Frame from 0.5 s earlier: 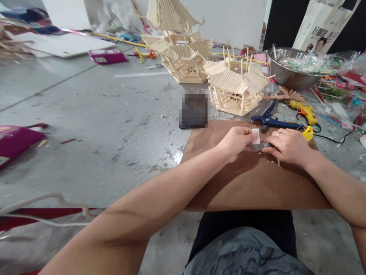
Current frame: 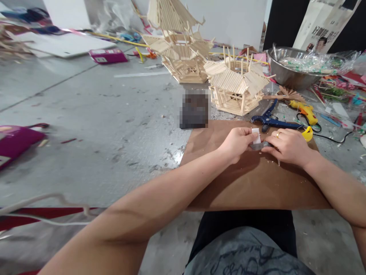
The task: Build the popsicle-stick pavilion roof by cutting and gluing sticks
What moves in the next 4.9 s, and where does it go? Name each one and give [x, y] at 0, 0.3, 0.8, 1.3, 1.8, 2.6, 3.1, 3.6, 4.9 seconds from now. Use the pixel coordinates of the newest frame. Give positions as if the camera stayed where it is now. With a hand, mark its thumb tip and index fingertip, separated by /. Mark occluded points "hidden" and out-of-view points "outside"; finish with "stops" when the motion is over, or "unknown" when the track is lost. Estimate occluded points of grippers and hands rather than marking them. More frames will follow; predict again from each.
small white strip: [256, 136] [256, 135] [256, 136] [256, 136] [274, 157] hidden hidden [277, 185] [277, 184]
left hand: [259, 135]/[260, 138] [258, 134]/[260, 137] [259, 134]/[259, 138] [259, 136]/[260, 139] [272, 155]/[274, 161] unknown
right hand: [262, 150]/[268, 143] [264, 150]/[268, 143] [263, 150]/[268, 143] [263, 149]/[268, 143] [264, 146]/[264, 142] [177, 118]/[201, 100] [179, 119]/[202, 99] [182, 121]/[198, 118] [179, 156]/[204, 147]

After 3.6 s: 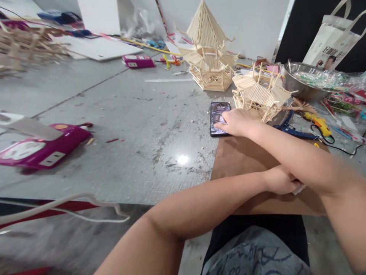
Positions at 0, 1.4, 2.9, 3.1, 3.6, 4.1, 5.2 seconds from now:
yellow-handled utility knife: [316, 145] [316, 145] [287, 151] [288, 150] [295, 147] [300, 144] [303, 149]
small white strip: [299, 189] [298, 188] [278, 139] [277, 138] [268, 129] [269, 134] [275, 140]
left hand: [306, 187]/[311, 186] [299, 187]/[303, 191] [278, 138]/[279, 142] [277, 135]/[277, 140] [267, 127]/[269, 130] [269, 131]/[271, 134] [277, 141]/[278, 141]
right hand: [215, 127]/[225, 124] [213, 158]/[230, 151] [285, 157]/[282, 149] [283, 156]/[285, 149] [294, 152]/[293, 144] [294, 147]/[291, 140] [283, 153]/[277, 143]

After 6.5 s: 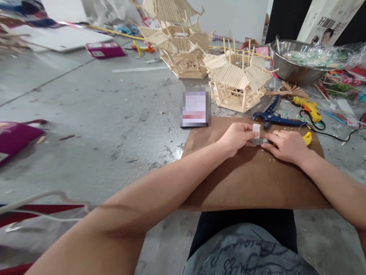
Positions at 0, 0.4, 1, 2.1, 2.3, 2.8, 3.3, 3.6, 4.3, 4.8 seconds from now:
small white strip: [256, 131] [256, 132] [257, 131] [257, 129] [262, 126] [262, 123] [258, 125] stops
left hand: [260, 134]/[258, 134] [260, 135]/[259, 135] [263, 136]/[262, 135] [266, 138]/[263, 135] [263, 136]/[265, 133] [262, 136]/[265, 128] [264, 131]/[261, 135] stops
right hand: [263, 145]/[266, 138] [263, 145]/[266, 138] [262, 144]/[266, 136] [263, 142]/[267, 136] [265, 139]/[269, 133] [268, 137]/[265, 124] [264, 140]/[267, 128] [265, 141]/[269, 133] [264, 139]/[268, 131] [265, 141]/[270, 133]

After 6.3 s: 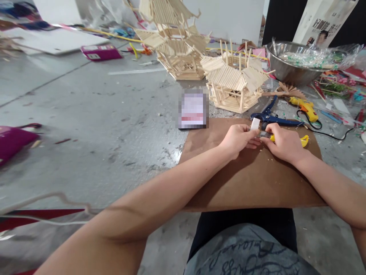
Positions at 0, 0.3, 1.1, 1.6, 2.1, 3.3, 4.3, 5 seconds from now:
small white strip: [255, 125] [254, 124] [256, 126] [255, 125] [256, 124] [255, 136] [255, 136] [253, 133]
left hand: [260, 131]/[257, 135] [260, 130]/[257, 134] [259, 131]/[256, 136] [261, 130]/[258, 135] [258, 129]/[255, 135] [256, 155]/[249, 154] [251, 152]/[250, 149] [250, 151]/[250, 150]
right hand: [263, 138]/[267, 132] [261, 137]/[266, 132] [262, 139]/[266, 134] [261, 138]/[266, 133] [262, 138]/[267, 133] [265, 144]/[267, 141] [266, 142]/[265, 140] [264, 141]/[264, 139]

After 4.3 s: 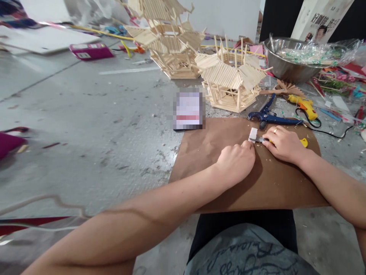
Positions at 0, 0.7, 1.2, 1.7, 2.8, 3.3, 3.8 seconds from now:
yellow-handled utility knife: [277, 141] [275, 140] [277, 140] [277, 135] [274, 139] [277, 137] [280, 134]
small white strip: [253, 135] [251, 133] [253, 133] [251, 134] [260, 144] [260, 142] [262, 139]
left hand: [249, 152]/[248, 149] [248, 151]/[248, 150] [247, 151]/[248, 151] [247, 149]/[248, 150] [252, 156]/[255, 153] [253, 155]/[253, 155] [262, 143]/[260, 133]
right hand: [264, 142]/[264, 139] [262, 141]/[263, 139] [264, 140]/[265, 138] [266, 134]/[266, 133] [265, 139]/[266, 139] [266, 136]/[266, 134] [266, 134]/[268, 133]

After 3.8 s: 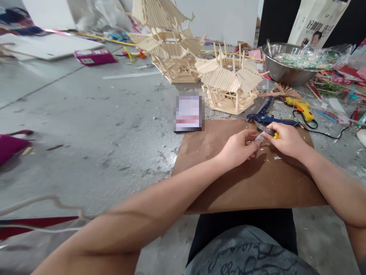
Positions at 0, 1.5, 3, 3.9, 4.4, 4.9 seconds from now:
yellow-handled utility knife: [277, 135] [278, 137] [278, 138] [278, 138] [284, 129] [277, 141]
small white strip: [260, 140] [254, 130] [254, 132] [253, 135] [255, 142] [257, 144]
left hand: [259, 144]/[258, 135] [258, 142]/[261, 141] [260, 148]/[262, 145] [259, 150]/[261, 148] [258, 151]/[261, 150] [258, 152]/[262, 153]
right hand: [263, 135]/[266, 134] [260, 139]/[264, 137] [262, 143]/[265, 140] [262, 144]/[265, 140] [271, 131]/[272, 130] [260, 142]/[261, 140]

